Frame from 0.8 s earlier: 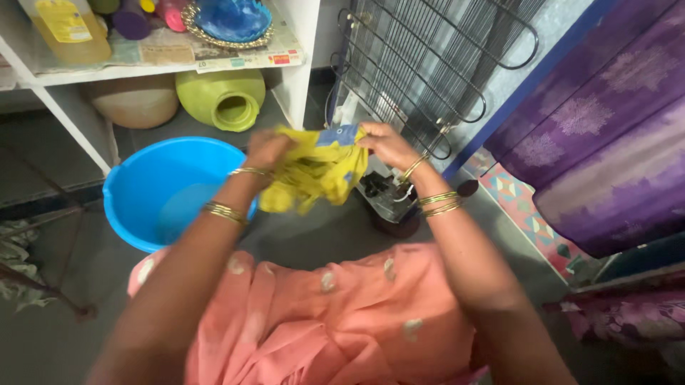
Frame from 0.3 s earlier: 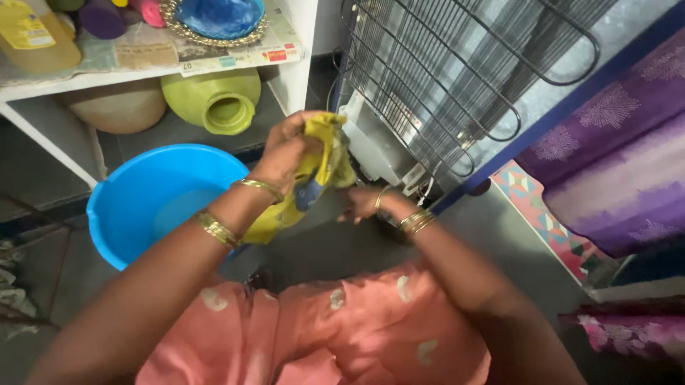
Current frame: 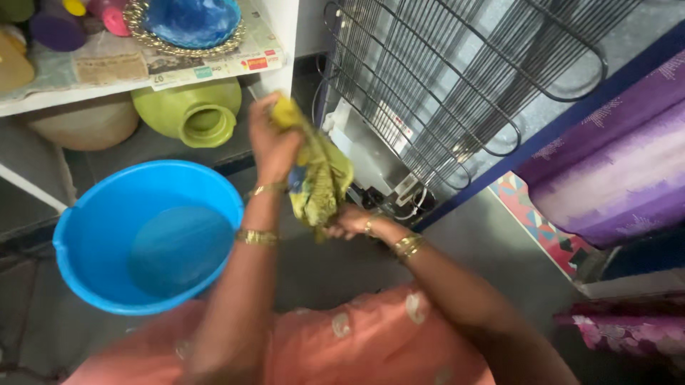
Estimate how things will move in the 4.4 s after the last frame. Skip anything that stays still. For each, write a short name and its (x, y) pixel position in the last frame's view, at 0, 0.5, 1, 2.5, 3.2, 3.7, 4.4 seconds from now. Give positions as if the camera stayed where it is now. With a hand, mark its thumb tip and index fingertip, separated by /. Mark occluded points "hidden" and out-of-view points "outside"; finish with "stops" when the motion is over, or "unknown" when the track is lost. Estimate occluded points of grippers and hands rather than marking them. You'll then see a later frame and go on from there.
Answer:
yellow cloth with blue patch: (316, 169) (363, 181) (371, 170) (380, 186) stops
left hand: (298, 129)/(283, 100) (347, 188)/(348, 198) (390, 190)/(391, 174) (393, 208)/(398, 196) (400, 206)/(400, 196) (394, 211)/(394, 195) (394, 199)/(396, 184)
right hand: (329, 219)/(324, 224) (387, 163)/(387, 156) (357, 134)/(367, 137) (359, 139)/(373, 147) (369, 137)/(374, 147) (369, 128)/(384, 143) (364, 143)/(375, 152)

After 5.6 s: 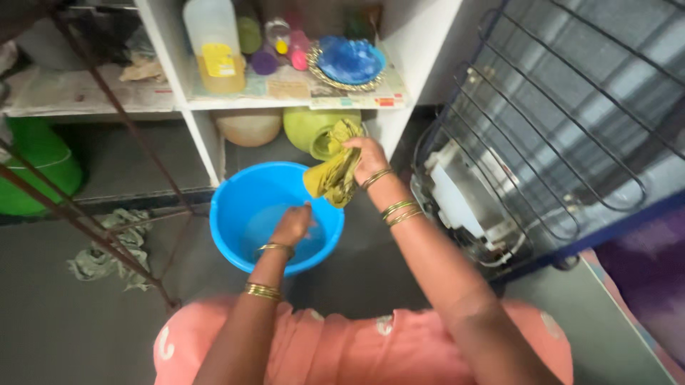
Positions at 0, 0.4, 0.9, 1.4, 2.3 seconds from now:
yellow cloth with blue patch: (335, 169) (269, 198) (283, 214) (268, 215) (254, 212)
left hand: (303, 201)/(301, 212) (247, 181)/(254, 177) (271, 198)/(262, 188) (244, 208)/(245, 205) (237, 177)/(228, 180)
right hand: (345, 141)/(339, 132) (283, 179)/(284, 170) (284, 193)/(284, 200) (288, 182)/(294, 199) (269, 228)/(254, 210)

